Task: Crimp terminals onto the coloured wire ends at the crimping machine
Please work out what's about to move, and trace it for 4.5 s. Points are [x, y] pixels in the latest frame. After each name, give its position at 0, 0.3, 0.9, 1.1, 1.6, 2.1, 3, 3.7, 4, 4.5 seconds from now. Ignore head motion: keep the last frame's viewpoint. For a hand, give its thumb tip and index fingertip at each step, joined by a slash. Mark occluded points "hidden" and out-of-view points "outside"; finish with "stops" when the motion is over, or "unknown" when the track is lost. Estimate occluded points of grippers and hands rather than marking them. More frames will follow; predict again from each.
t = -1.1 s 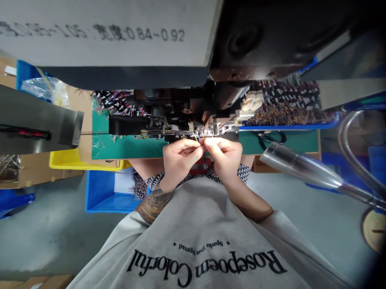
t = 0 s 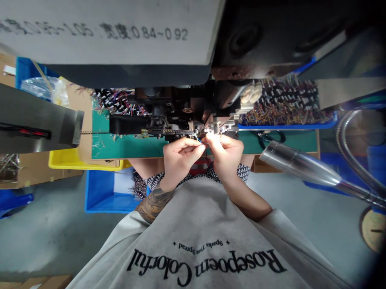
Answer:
right hand: [207, 133]/[204, 145] [201, 141]/[198, 145] [207, 136]/[202, 145] [206, 135]/[204, 147] [206, 135]/[205, 149] [205, 138]/[209, 151] [206, 137]/[204, 148] stops

